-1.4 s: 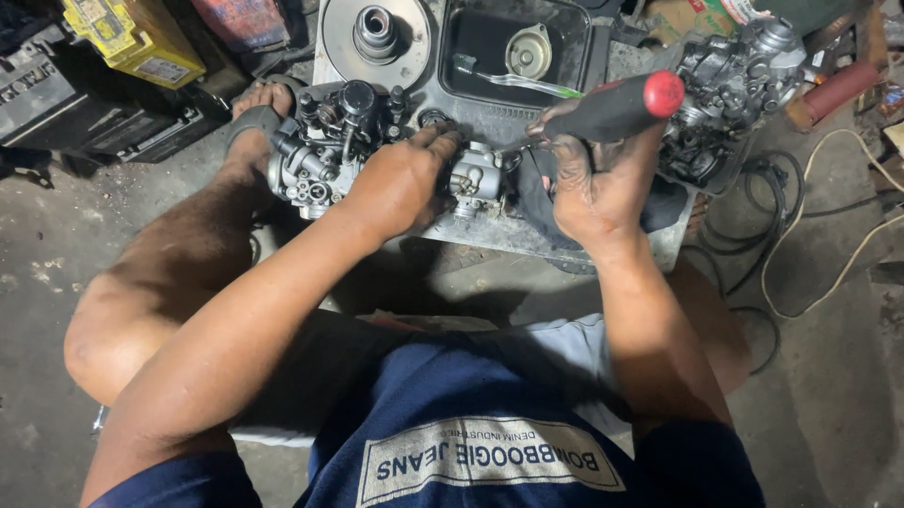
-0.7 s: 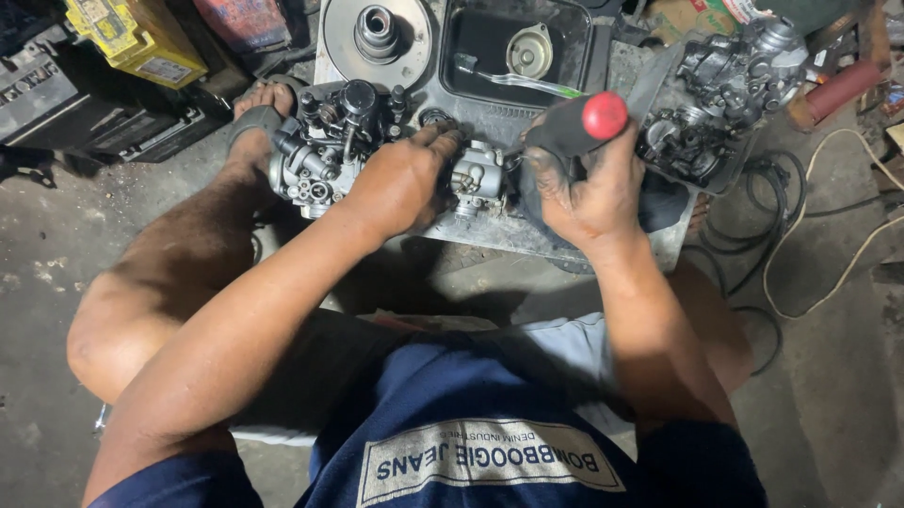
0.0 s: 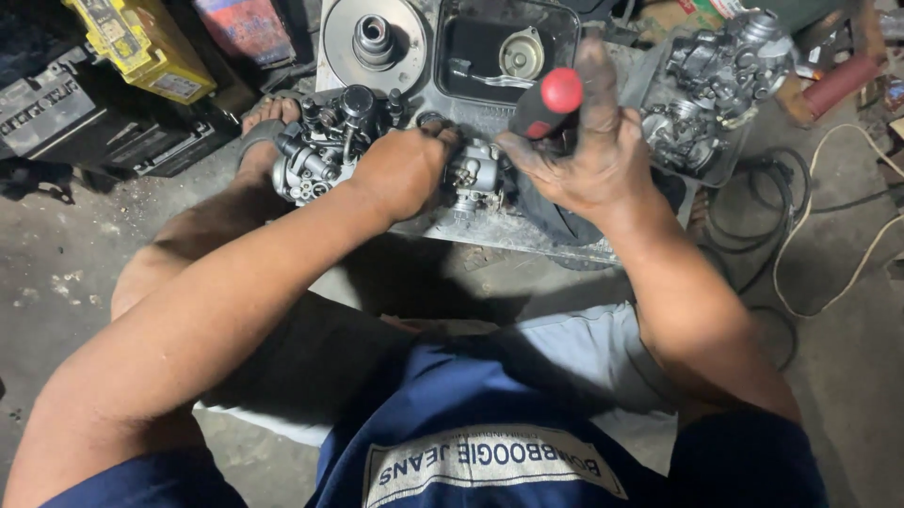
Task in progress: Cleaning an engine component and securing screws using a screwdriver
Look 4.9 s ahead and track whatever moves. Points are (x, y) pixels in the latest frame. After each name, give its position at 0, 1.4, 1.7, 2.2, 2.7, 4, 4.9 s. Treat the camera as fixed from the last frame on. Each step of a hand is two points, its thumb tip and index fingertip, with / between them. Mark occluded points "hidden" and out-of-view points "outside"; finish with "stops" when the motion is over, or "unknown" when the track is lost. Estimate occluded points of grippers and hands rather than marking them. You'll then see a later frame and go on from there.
black and red screwdriver: (540, 111) (540, 81) (547, 94) (542, 84) (542, 89) (526, 111) (530, 116)
left hand: (436, 166)/(448, 136) (434, 185)/(442, 142) (435, 185)/(444, 144) (433, 192)/(473, 136) (431, 189)/(475, 140) (425, 183)/(473, 143) (422, 188)/(472, 145)
right hand: (503, 133)/(597, 58) (518, 95)/(536, 4) (506, 101)/(530, 22) (500, 101)/(531, 7) (501, 104)/(532, 17) (507, 122)/(516, 38) (492, 120)/(508, 55)

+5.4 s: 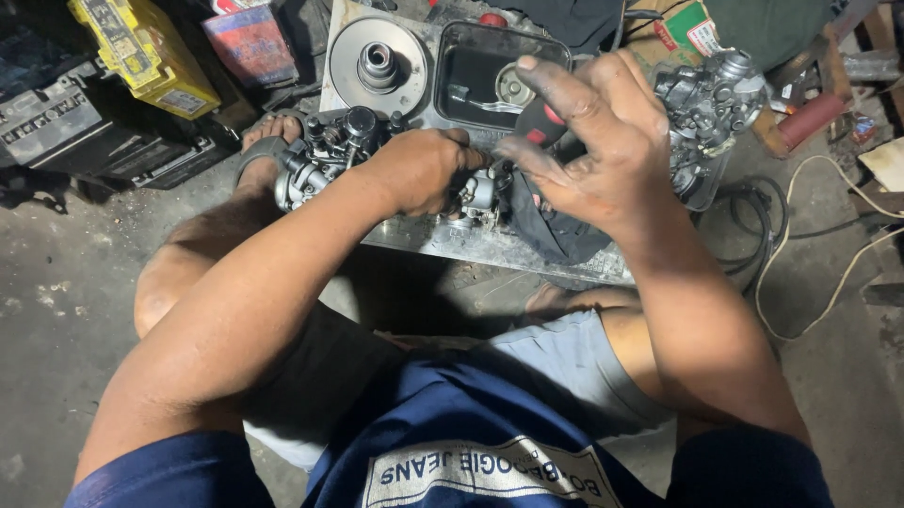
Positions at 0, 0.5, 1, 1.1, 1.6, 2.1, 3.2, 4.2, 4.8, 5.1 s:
right hand: (497, 136)/(522, 66) (519, 134)/(526, 62) (540, 142)/(526, 54) (530, 135)/(530, 57) (535, 142)/(534, 51) (522, 134)/(531, 50) (525, 143)/(530, 50) (497, 146)/(521, 66) (528, 137)/(527, 52) (486, 157)/(516, 60)

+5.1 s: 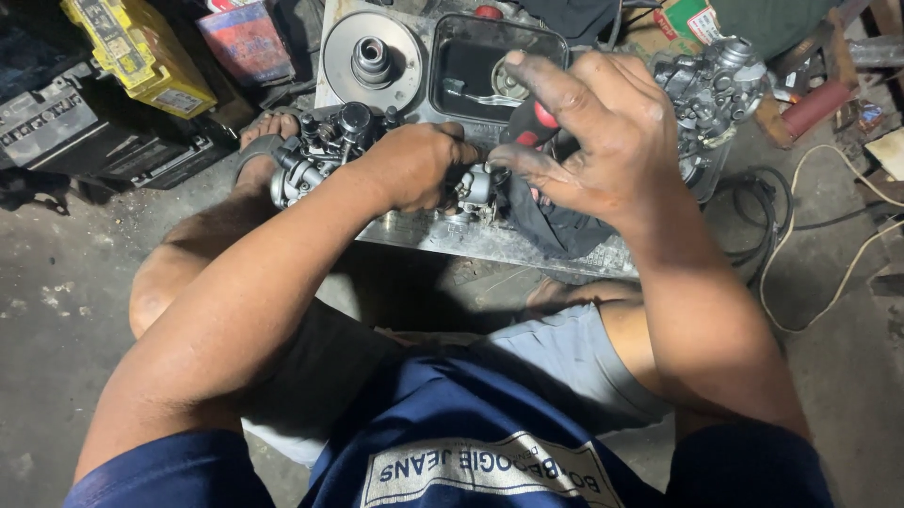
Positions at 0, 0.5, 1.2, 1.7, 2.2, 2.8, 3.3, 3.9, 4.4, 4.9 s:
right hand: (483, 156)/(512, 57) (495, 138)/(519, 58) (485, 139)/(517, 56) (490, 132)/(519, 54) (494, 127)/(531, 55) (488, 127)/(527, 43) (495, 132)/(520, 59) (486, 138)/(511, 72) (515, 125)/(530, 52) (543, 133)/(520, 61)

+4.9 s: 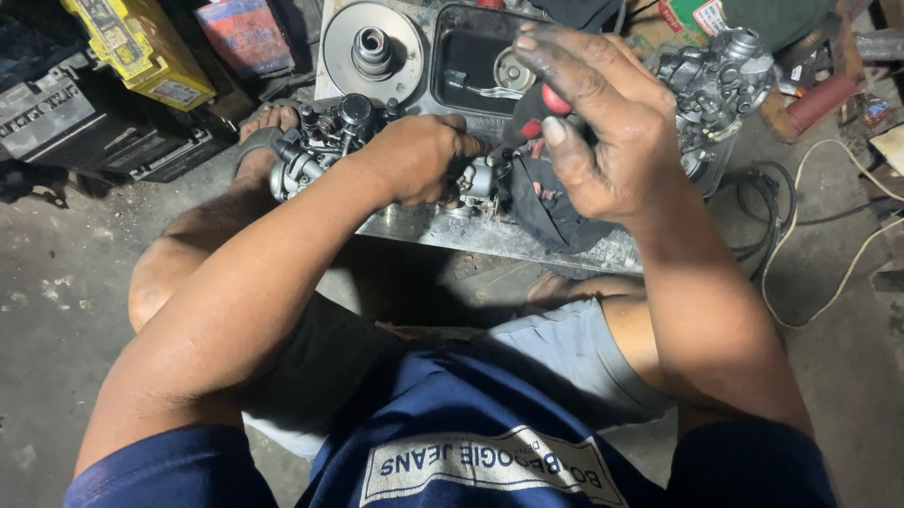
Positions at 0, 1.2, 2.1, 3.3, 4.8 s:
right hand: (542, 124)/(519, 50) (542, 120)/(534, 58) (524, 125)/(524, 63) (537, 137)/(526, 51) (496, 132)/(513, 55)

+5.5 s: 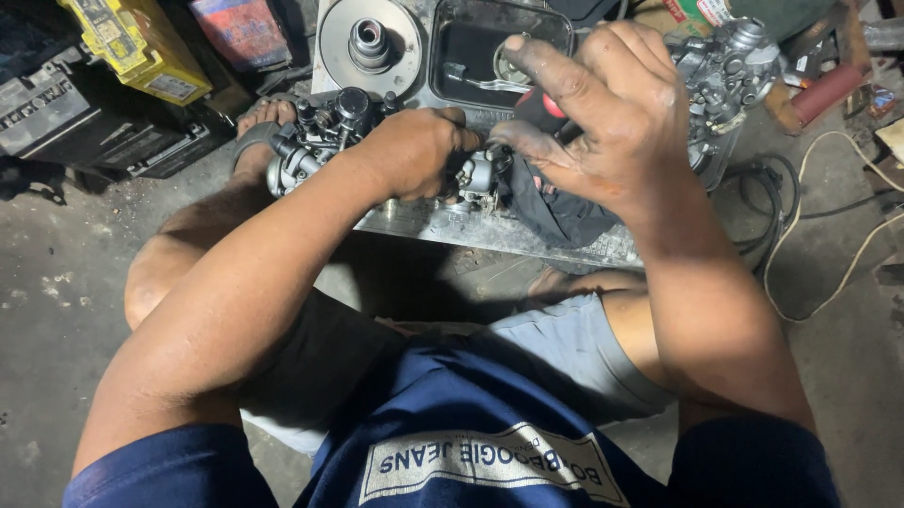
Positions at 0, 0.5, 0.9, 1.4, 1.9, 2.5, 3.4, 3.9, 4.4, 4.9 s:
right hand: (486, 126)/(508, 47) (515, 110)/(515, 31) (511, 130)/(517, 32) (502, 118)/(524, 23) (489, 103)/(524, 25) (486, 125)/(521, 35) (520, 122)/(519, 36) (512, 133)/(515, 38) (477, 130)/(515, 47) (512, 126)/(509, 47)

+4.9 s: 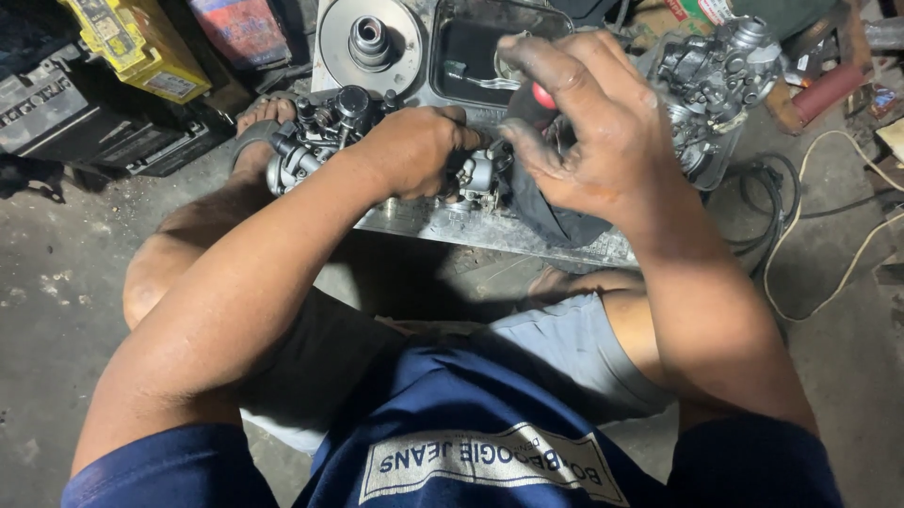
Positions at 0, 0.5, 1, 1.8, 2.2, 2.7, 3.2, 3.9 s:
black and red screwdriver: (528, 110) (534, 113) (532, 113) (533, 113) (529, 115) (532, 113) (532, 143) (537, 144)
left hand: (416, 178)/(476, 141) (417, 180)/(479, 141) (420, 176)/(473, 144) (415, 177)/(475, 140) (420, 177)/(476, 141) (414, 179)/(471, 144) (415, 179)/(476, 144) (439, 184)/(447, 154)
right hand: (511, 125)/(508, 45) (534, 132)/(518, 48) (504, 142)/(516, 53) (511, 143)/(534, 70) (511, 141)/(529, 56) (514, 150)/(513, 114) (505, 184)/(503, 158) (498, 174)/(512, 138)

